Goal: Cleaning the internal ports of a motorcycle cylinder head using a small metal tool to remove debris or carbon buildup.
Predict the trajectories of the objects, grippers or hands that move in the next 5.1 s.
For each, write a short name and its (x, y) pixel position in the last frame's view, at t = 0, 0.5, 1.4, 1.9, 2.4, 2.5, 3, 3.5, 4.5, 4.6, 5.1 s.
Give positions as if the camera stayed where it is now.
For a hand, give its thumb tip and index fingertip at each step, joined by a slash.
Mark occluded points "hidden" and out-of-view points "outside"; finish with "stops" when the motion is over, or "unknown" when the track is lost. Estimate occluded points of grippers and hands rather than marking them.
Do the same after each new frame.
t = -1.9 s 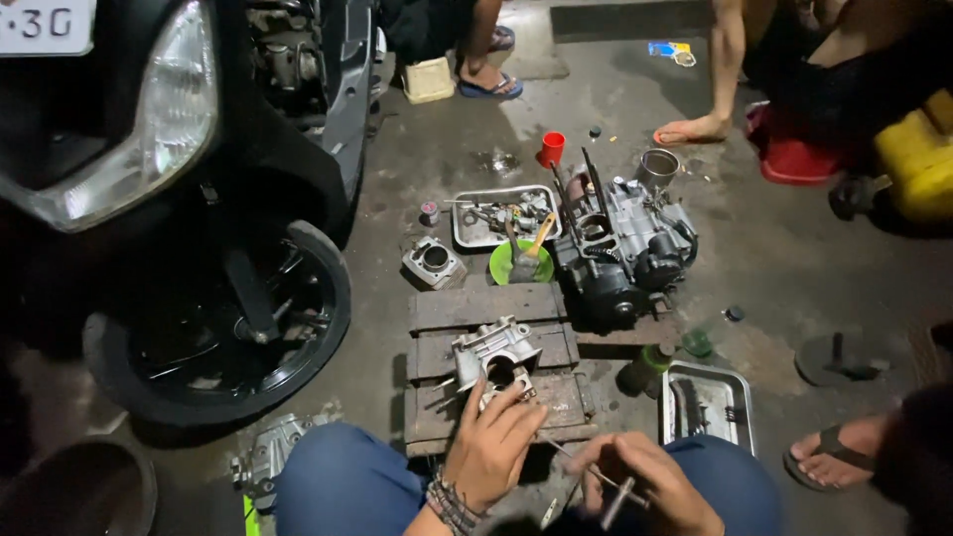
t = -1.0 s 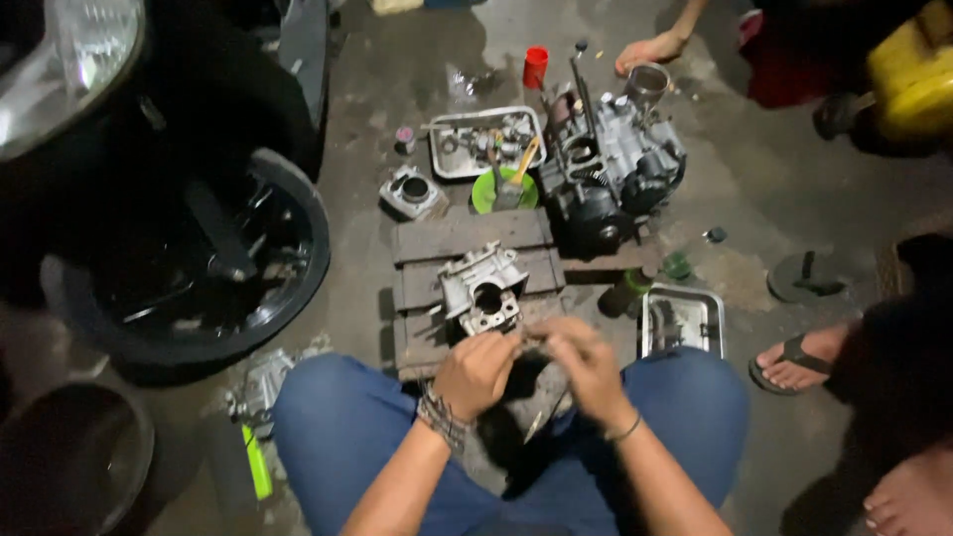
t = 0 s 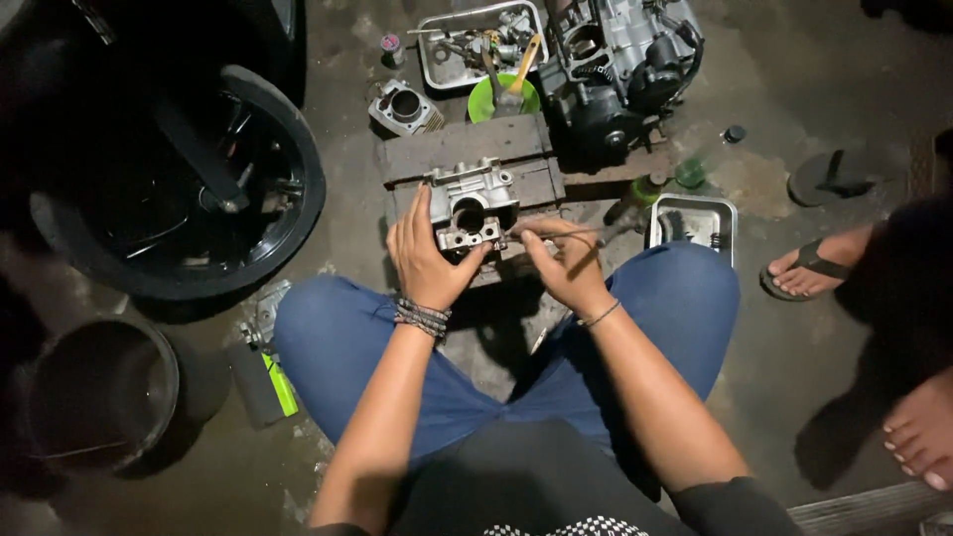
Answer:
metal T-handle tool: (566, 235) (573, 248) (566, 260) (578, 258) (561, 261) (563, 266) (560, 274) (576, 262) (575, 257) (582, 247) (571, 260)
right hand: (521, 232)/(518, 227) (529, 224)/(514, 217) (517, 227)/(501, 226) (524, 228)/(508, 231) (517, 225)/(502, 219) (516, 228)/(503, 221) (512, 238)/(496, 236) (526, 233)/(508, 232) stops

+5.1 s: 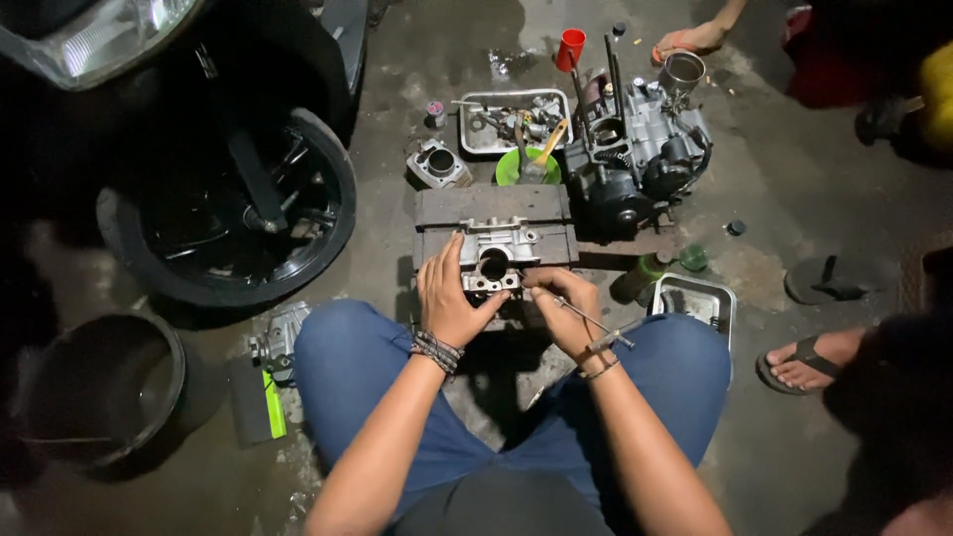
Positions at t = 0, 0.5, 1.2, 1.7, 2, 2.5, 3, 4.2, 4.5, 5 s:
metal T-handle tool: (582, 314) (573, 320) (580, 317) (583, 308) (596, 316) (600, 315) (598, 317) (598, 307) (604, 300) (603, 296)
left hand: (511, 296)/(463, 237) (511, 298)/(462, 239) (499, 302)/(453, 244) (500, 310)/(453, 244) (509, 319)/(465, 251) stops
right hand: (536, 286)/(526, 280) (531, 290)/(520, 287) (537, 282)/(528, 277) (535, 279)/(528, 277) (551, 287)/(538, 286) (558, 288)/(543, 287) (557, 288)/(543, 288) (558, 284)/(541, 279) (559, 275)/(542, 272) (558, 275)/(540, 272)

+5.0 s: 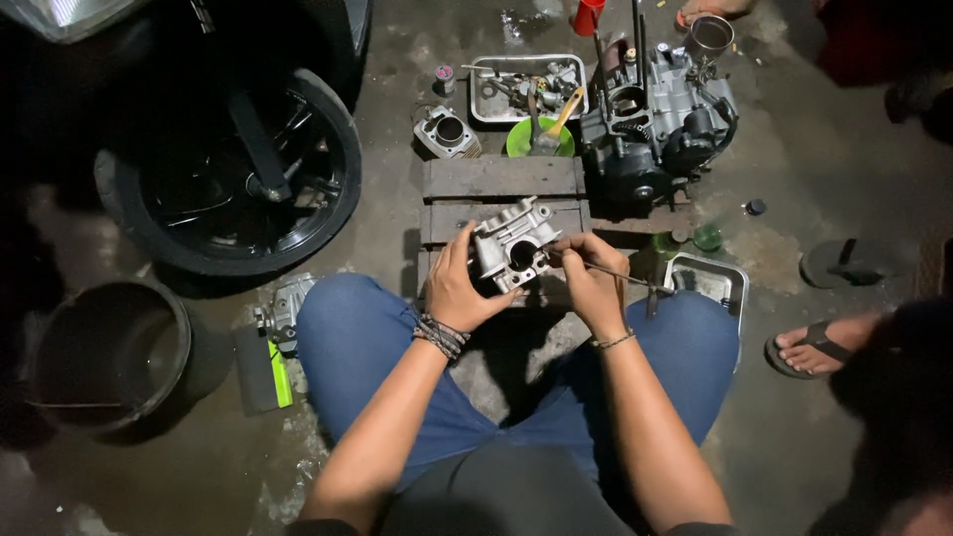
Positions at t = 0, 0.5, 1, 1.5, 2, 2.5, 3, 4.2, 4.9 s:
metal T-handle tool: (618, 275) (621, 270) (608, 276) (598, 268) (626, 268) (615, 272) (605, 268) (622, 282) (606, 282)
right hand: (571, 253)/(553, 249) (572, 254)/(558, 254) (558, 239)/(552, 234) (551, 229)/(558, 224) (568, 236)/(575, 231) (567, 243)/(570, 235) (561, 232)/(563, 228) (576, 246)/(575, 239) (563, 248)/(558, 242)

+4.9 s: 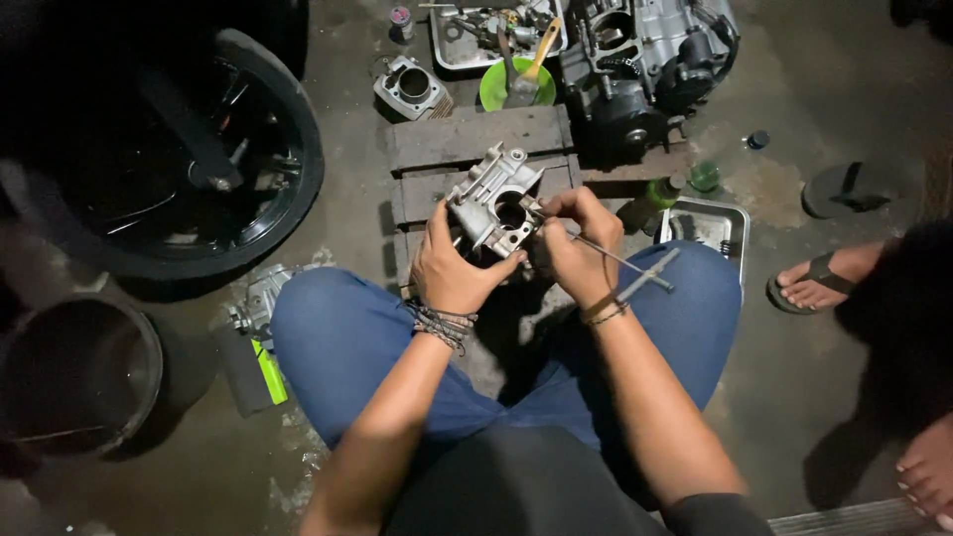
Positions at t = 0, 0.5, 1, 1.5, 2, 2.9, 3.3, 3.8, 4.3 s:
silver motorcycle cylinder head: (496, 201) (497, 201) (498, 201) (496, 200) (500, 200) (520, 188) stops
metal T-handle tool: (608, 255) (600, 250) (598, 250) (577, 257) (570, 272) (553, 288) stops
left hand: (520, 261)/(445, 200) (522, 260)/(445, 201) (519, 262)/(448, 202) (513, 263)/(446, 204) (508, 259)/(452, 197) (511, 249)/(475, 165) stops
right hand: (555, 219)/(549, 213) (544, 214)/(538, 205) (541, 212)/(539, 205) (528, 217)/(529, 211) (516, 233)/(516, 229) (510, 239)/(509, 232) (513, 245)/(513, 235) (519, 245)/(513, 236) (521, 243)/(515, 234)

